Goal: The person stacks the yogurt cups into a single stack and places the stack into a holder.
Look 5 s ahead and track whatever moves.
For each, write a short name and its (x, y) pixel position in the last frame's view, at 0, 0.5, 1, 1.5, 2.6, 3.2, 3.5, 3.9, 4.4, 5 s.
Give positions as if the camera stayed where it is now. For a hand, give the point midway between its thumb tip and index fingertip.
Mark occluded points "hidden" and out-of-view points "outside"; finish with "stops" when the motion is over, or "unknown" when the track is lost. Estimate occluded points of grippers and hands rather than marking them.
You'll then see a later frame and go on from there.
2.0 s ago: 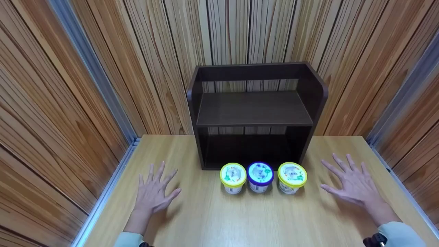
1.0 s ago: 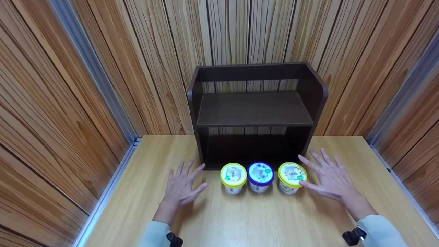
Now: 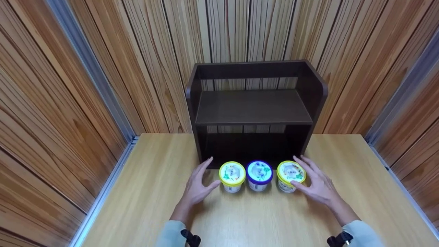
yogurt cup with yellow lid: (291, 176) (291, 176) (291, 176) (291, 176) (294, 166) (290, 159) (284, 157) (276, 156) (266, 156) (253, 159)
left hand: (220, 169) (225, 170) (228, 173) (228, 173) stops
right hand: (296, 170) (297, 172) (293, 175) (293, 175) (296, 166) (292, 159) (287, 157) (279, 156) (269, 157) (255, 159)

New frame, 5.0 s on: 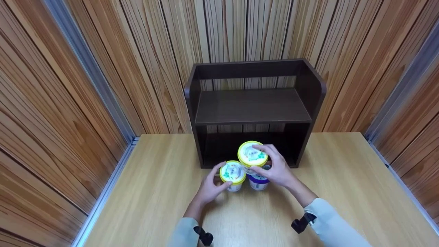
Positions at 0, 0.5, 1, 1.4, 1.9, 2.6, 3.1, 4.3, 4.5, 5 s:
yogurt cup with yellow lid: (252, 158) (243, 158) (239, 159) (236, 161) stops
right hand: (255, 158) (245, 158) (242, 159) (239, 161) (236, 162) (239, 160) (249, 157) (266, 162) (265, 165) (263, 172)

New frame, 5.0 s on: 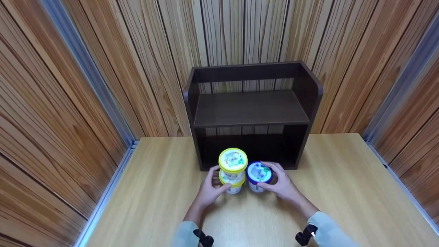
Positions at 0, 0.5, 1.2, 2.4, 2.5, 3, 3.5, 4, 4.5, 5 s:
yogurt cup with blue lid: (259, 176) (260, 177) (260, 176) (264, 163) (264, 161) (266, 153) (266, 147) (262, 143) (255, 142) (246, 143)
right hand: (263, 173) (262, 175) (263, 175) (268, 162) (268, 161) (270, 152) (270, 145) (265, 142) (258, 141) (249, 142)

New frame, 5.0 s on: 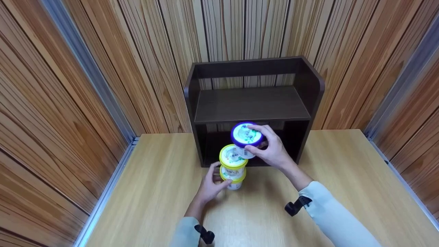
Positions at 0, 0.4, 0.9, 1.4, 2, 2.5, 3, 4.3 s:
yogurt cup with blue lid: (247, 139) (239, 141) (233, 144) stops
right hand: (250, 138) (241, 140) (236, 142) (236, 143) (237, 143) (239, 141) (247, 141) (252, 161)

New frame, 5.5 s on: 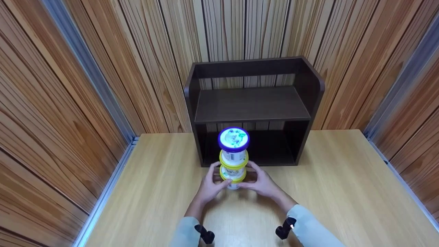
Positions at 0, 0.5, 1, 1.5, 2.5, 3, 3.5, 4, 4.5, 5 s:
left hand: (230, 171) (229, 171) (230, 171) (229, 171) (220, 160) (216, 149) (209, 134) (203, 116) (197, 102) (193, 94)

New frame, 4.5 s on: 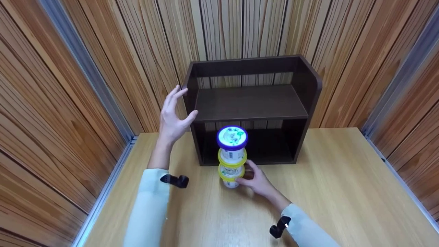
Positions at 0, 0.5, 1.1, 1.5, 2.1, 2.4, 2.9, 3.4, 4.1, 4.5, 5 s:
yogurt cup with yellow lid: (232, 164) (232, 164) (232, 164) (232, 164) (232, 164) (232, 164) (231, 167) (232, 167) (240, 158) (243, 151) (248, 138)
yogurt cup with blue lid: (232, 143) (232, 143) (232, 143) (232, 143) (232, 143) (232, 143) (230, 145) (233, 144) (240, 135) (244, 127) (249, 111)
yogurt cup with yellow lid: (231, 180) (231, 181) (231, 180) (231, 181) (231, 181) (232, 181) (230, 183) (231, 183) (239, 176) (241, 171) (245, 158)
right hand: (240, 170) (241, 170) (241, 170) (241, 170) (240, 170) (240, 171) (238, 173) (239, 173) (247, 166) (249, 161) (254, 148)

